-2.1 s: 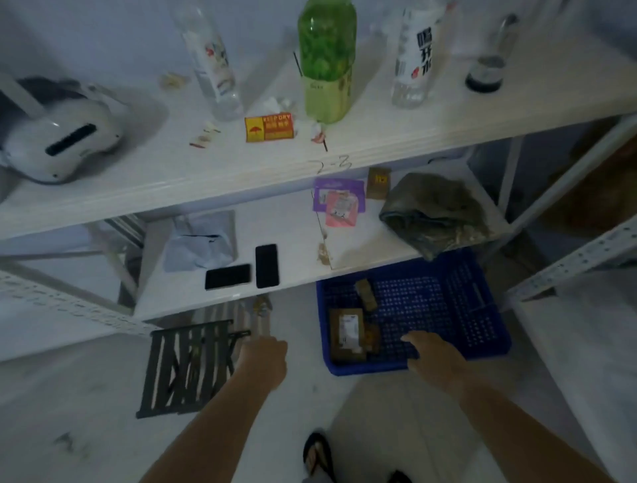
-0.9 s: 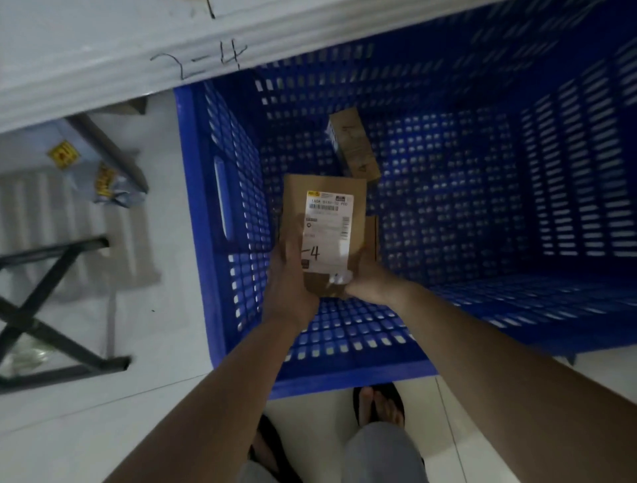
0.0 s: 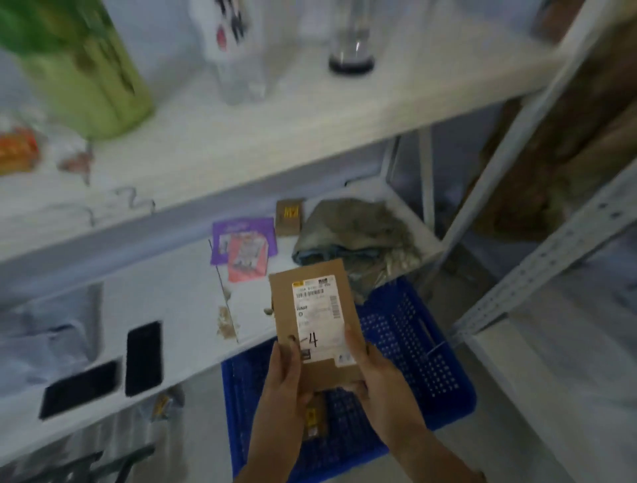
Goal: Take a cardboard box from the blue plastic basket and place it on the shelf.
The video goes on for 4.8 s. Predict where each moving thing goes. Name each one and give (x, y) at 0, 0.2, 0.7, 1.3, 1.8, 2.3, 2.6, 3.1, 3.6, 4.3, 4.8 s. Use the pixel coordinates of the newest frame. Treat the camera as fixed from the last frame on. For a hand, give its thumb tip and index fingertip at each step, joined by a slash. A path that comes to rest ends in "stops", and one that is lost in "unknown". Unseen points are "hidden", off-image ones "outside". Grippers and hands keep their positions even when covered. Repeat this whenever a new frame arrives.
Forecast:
flat cardboard box marked 2-4: (317, 324) (363, 269) hidden hidden hidden hidden hidden hidden hidden hidden hidden
left hand: (317, 370)/(300, 333) (365, 344)/(330, 264) unknown
right hand: (350, 376)/(350, 319) (398, 344)/(438, 279) unknown

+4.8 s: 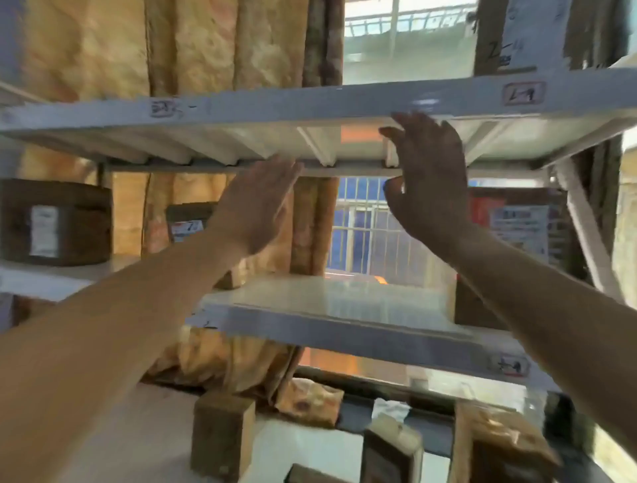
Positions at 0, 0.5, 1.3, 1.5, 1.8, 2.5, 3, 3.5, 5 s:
left hand: (282, 198)/(295, 161) outside outside outside outside outside outside outside outside
right hand: (400, 180)/(390, 133) outside outside outside outside outside outside outside outside

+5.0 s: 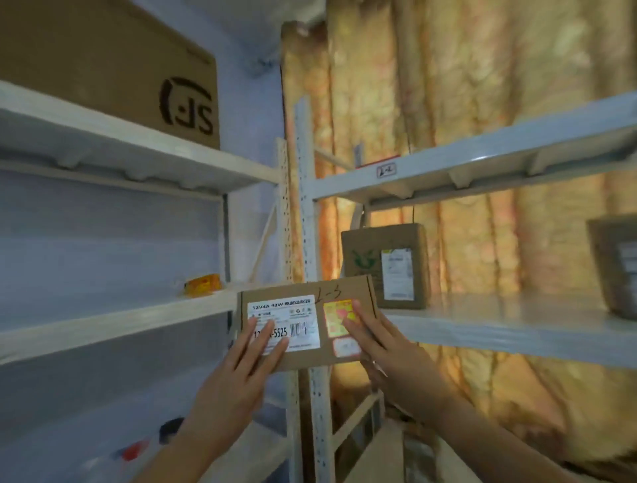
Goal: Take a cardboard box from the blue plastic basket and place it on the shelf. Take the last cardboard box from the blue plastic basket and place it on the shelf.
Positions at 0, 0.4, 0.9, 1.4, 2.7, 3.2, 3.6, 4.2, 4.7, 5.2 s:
cardboard box with yellow sticker marked 2-3: (309, 322) (446, 195) (631, 50) outside hidden hidden hidden hidden hidden hidden
left hand: (256, 379)/(283, 333) (366, 260)/(405, 211) (519, 145)/(576, 83) outside/(624, 67) (367, 310)/(358, 289) outside outside outside outside outside
right hand: (360, 370)/(344, 316) (504, 242)/(494, 195) outside outside (394, 315)/(378, 298) outside outside outside outside outside

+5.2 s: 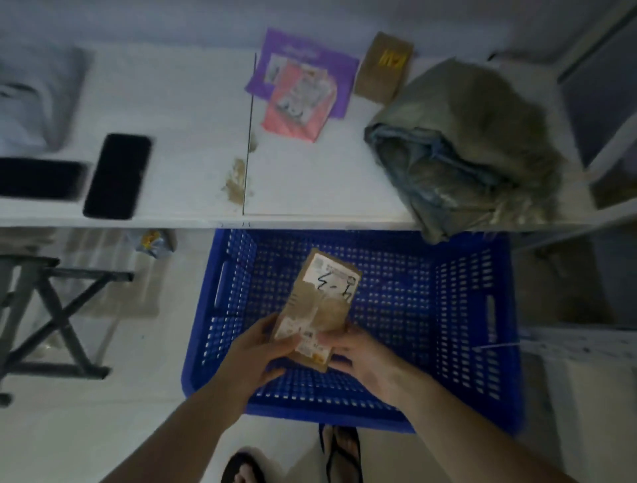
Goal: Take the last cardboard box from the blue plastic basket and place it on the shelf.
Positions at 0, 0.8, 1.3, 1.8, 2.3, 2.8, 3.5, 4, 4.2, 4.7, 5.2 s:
small taped cardboard box marked 4-3: (317, 310) outside hidden hidden hidden hidden hidden hidden hidden hidden hidden
right hand: (312, 338)/(314, 321) outside unknown

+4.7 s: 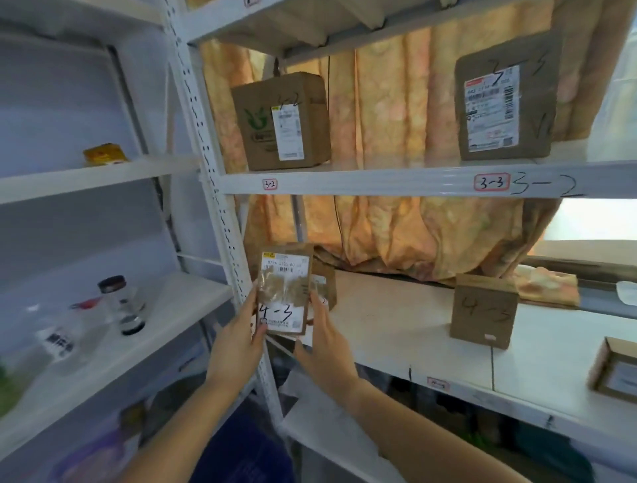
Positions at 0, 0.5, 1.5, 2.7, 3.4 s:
small taped cardboard box marked 4-3: (284, 292) (357, 307) outside (470, 373) (427, 315)
left hand: (265, 323)/(255, 278) (354, 346)/(333, 299) outside (464, 393)/(454, 360) (414, 346)/(414, 315)
right hand: (297, 334)/(312, 286) (369, 349)/(383, 302) outside (484, 422)/(488, 368) (438, 359)/(447, 316)

